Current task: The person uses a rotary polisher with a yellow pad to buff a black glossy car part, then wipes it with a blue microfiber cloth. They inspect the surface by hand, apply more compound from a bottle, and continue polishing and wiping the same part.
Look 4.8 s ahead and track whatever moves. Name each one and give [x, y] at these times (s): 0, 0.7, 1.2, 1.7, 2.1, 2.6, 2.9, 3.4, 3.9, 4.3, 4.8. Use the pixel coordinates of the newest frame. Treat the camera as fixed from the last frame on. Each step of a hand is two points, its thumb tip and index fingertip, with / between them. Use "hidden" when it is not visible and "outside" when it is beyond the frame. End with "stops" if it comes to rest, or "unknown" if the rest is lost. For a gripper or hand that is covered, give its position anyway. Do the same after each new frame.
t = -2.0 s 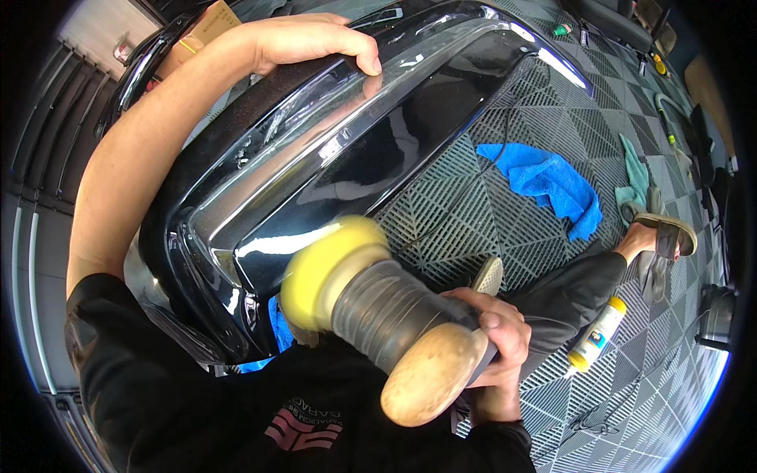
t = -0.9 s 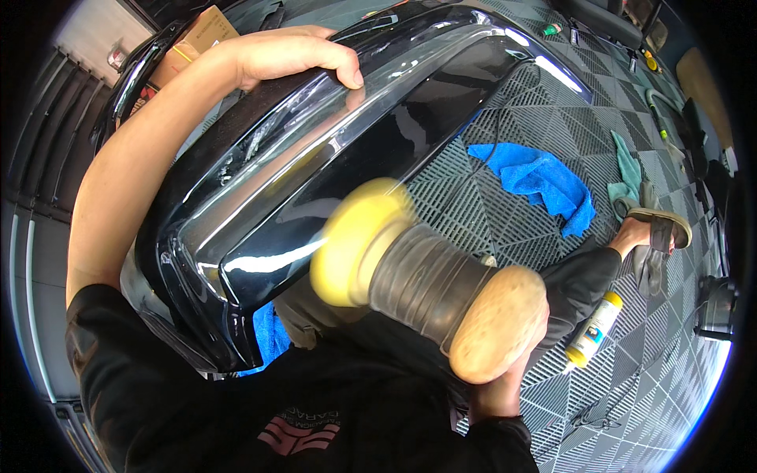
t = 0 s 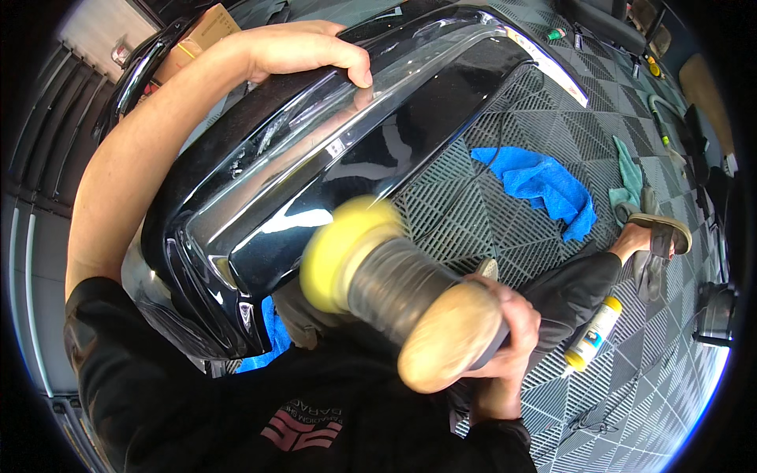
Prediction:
glossy black car part with chrome trim: [331, 160] [310, 148] [346, 151] [348, 161] [354, 149] [347, 135] [354, 129] [371, 143] [388, 145] [390, 146] [378, 137]
rotary polisher with yellow pad: [408, 298] [562, 257] [555, 274] [559, 270] [525, 237] [498, 214] [490, 217] [497, 196] stops
left hand: [364, 81]/[357, 76] [329, 70]/[332, 82] [342, 88]/[347, 71] [347, 115]/[356, 80] [334, 112]/[342, 87] [327, 98]/[338, 78] [338, 92]/[348, 83] [360, 94]/[369, 75] [380, 92]/[383, 75] [377, 93]/[377, 71] [362, 92]/[362, 66]
right hand: [432, 359]/[494, 297] [572, 273]/[573, 237] [590, 289]/[561, 250] [591, 272]/[558, 240] [531, 229]/[522, 223] [488, 207]/[503, 210] [476, 210]/[509, 219] [471, 195]/[448, 184] [408, 199]/[436, 168] [417, 199]/[437, 181] [561, 173]/[538, 170]

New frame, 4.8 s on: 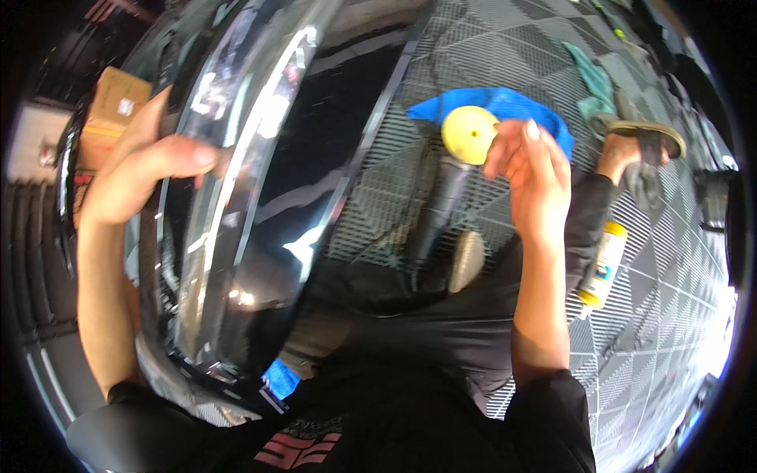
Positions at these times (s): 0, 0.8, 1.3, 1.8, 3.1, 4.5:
glossy black car part with chrome trim: [266, 183] [258, 168] [294, 193] [287, 196] [276, 172] [373, 171]
blue microfiber cloth: [511, 110] [548, 135] [436, 177] [445, 130] [587, 140] [479, 263]
left hand: [207, 152]/[218, 95] [228, 107]/[241, 85] [300, 70]/[304, 69] [282, 64]/[286, 69] [246, 78]/[267, 34] [348, 85]/[337, 78]
right hand: [529, 127]/[497, 128] [613, 143]/[599, 132] [389, 259]/[394, 199] [387, 264]/[378, 218] [660, 166]/[659, 143] [346, 331]/[321, 271]

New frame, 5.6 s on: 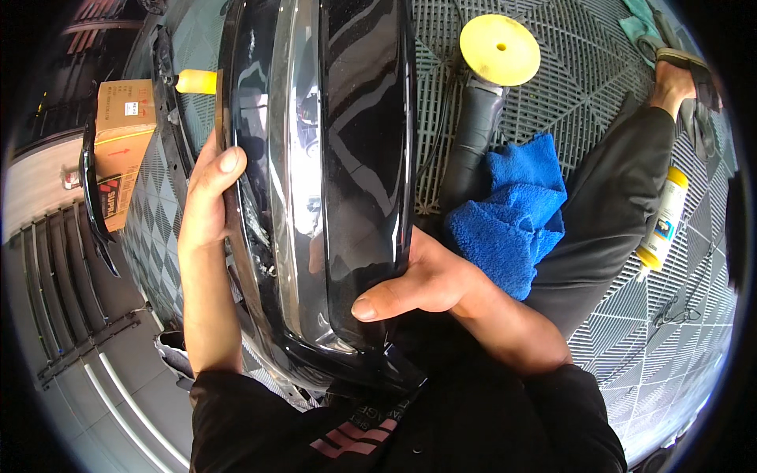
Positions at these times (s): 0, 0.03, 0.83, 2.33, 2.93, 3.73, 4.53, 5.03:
glossy black car part with chrome trim: [319, 154] [323, 157] [302, 145] [358, 206] [374, 212] [352, 187] [347, 179] [345, 155]
left hand: [235, 155]/[253, 109] [236, 153]/[256, 109] [236, 142]/[269, 114] [284, 160]/[306, 105] [283, 167]/[286, 108] [257, 186]/[276, 108] [248, 202]/[256, 115] [249, 213]/[257, 117]
right hand: [354, 318]/[314, 240] [355, 317]/[316, 239] [322, 323]/[288, 259] [423, 304]/[400, 215] [439, 277]/[422, 220] [432, 308]/[425, 264] [429, 313]/[427, 286] [420, 316]/[425, 275]

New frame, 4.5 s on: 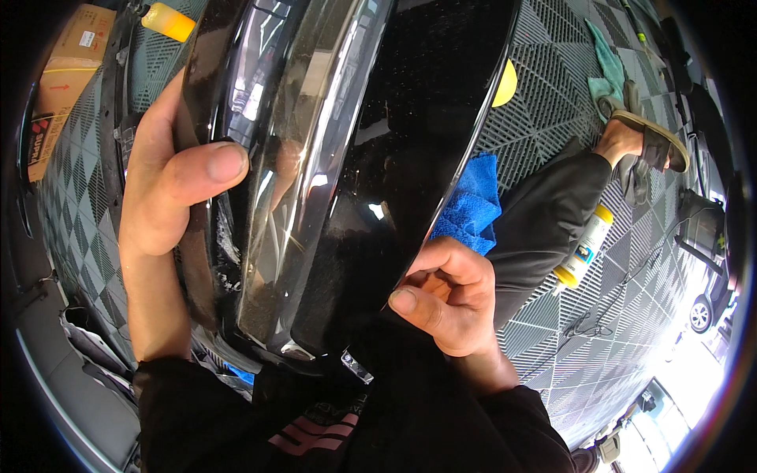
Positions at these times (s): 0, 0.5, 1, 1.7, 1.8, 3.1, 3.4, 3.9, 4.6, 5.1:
glossy black car part with chrome trim: [343, 154] [354, 127] [362, 97] [346, 72] [344, 71] [379, 91] [352, 99] [348, 120] [343, 178] [343, 116]
blue microfiber cloth: [470, 207] [470, 207] [470, 207] [470, 207] [470, 207] [470, 207] [470, 207] [513, 257] [521, 108] [556, 66]
left hand: [234, 150]/[244, 59] [238, 164]/[248, 61] [240, 182]/[248, 67] [223, 190]/[226, 79] [225, 192]/[227, 79] [250, 209]/[249, 67] [239, 190]/[245, 68] [255, 182]/[257, 65] [270, 182]/[275, 70] [261, 160]/[269, 71]
right hand: [393, 307]/[397, 280] [388, 310]/[403, 268] [443, 195]/[473, 170] [407, 249]/[437, 220] [397, 269]/[425, 228] [548, 137]/[521, 135] [520, 169]/[516, 162] [492, 286]/[510, 234] [476, 185]/[525, 123] [506, 131]/[533, 73]

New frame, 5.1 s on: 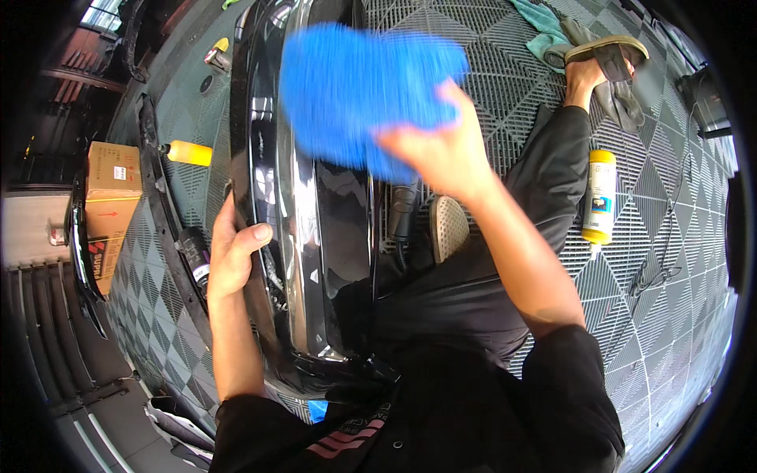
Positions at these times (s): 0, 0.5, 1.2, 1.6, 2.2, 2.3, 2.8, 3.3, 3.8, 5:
glossy black car part with chrome trim: [307, 189] [296, 152] [260, 131] [246, 130] [243, 124] [247, 117] [218, 126] [221, 125] [248, 92] hidden
blue microfiber cloth: [367, 97] [376, 274] [414, 288] [414, 284] [417, 272] [416, 274] [310, 401] stops
left hand: [264, 227]/[260, 179] [273, 155]/[269, 141] [225, 121]/[227, 100] [211, 135]/[204, 84] [204, 119]/[210, 90] [206, 110]/[213, 84] [183, 57]/[210, 61] [196, 29]/[221, 39] [157, 43]/[207, 48] unknown
right hand: [377, 151]/[384, 102] [403, 275]/[394, 245] [435, 294]/[441, 270] [435, 285]/[444, 256] [434, 240]/[447, 212] [429, 238]/[442, 208] [321, 360]/[295, 295] [284, 308]/[266, 258] [389, 264]/[356, 198] unknown

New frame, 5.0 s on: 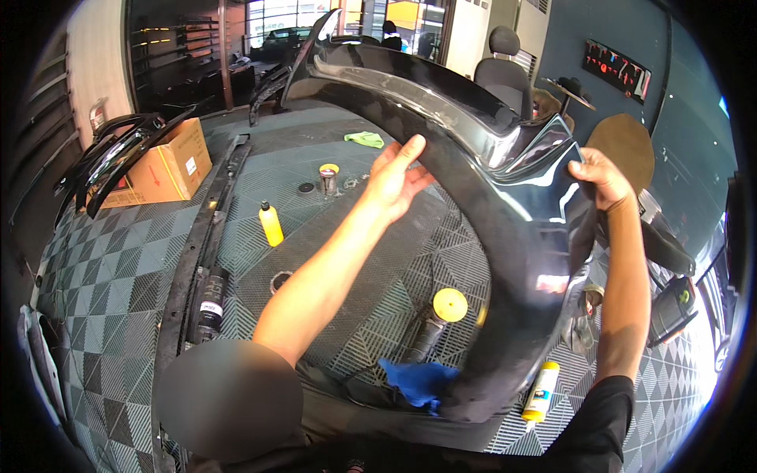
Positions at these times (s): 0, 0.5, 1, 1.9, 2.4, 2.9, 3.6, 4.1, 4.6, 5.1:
glossy black car part with chrome trim: [461, 130] [444, 147] [453, 174] [418, 282] [415, 337] [402, 335] [450, 314] [460, 327] [465, 331] [474, 326]
left hand: [417, 137]/[426, 138] [479, 180]/[483, 179] [481, 202]/[490, 206] [461, 340]/[475, 316] [445, 397]/[461, 360] [374, 404]/[388, 374] [377, 329]/[369, 306] [418, 337]/[418, 309] [422, 342]/[422, 317] [437, 324]/[433, 309]
right hand: [573, 163]/[556, 161] [600, 110]/[604, 132] [612, 140]/[625, 171] [590, 180]/[598, 203] [565, 211]/[573, 230] [556, 203]/[563, 221] [561, 222]/[571, 240] [572, 237]/[578, 253] [574, 246]/[579, 260] [569, 241]/[577, 255]

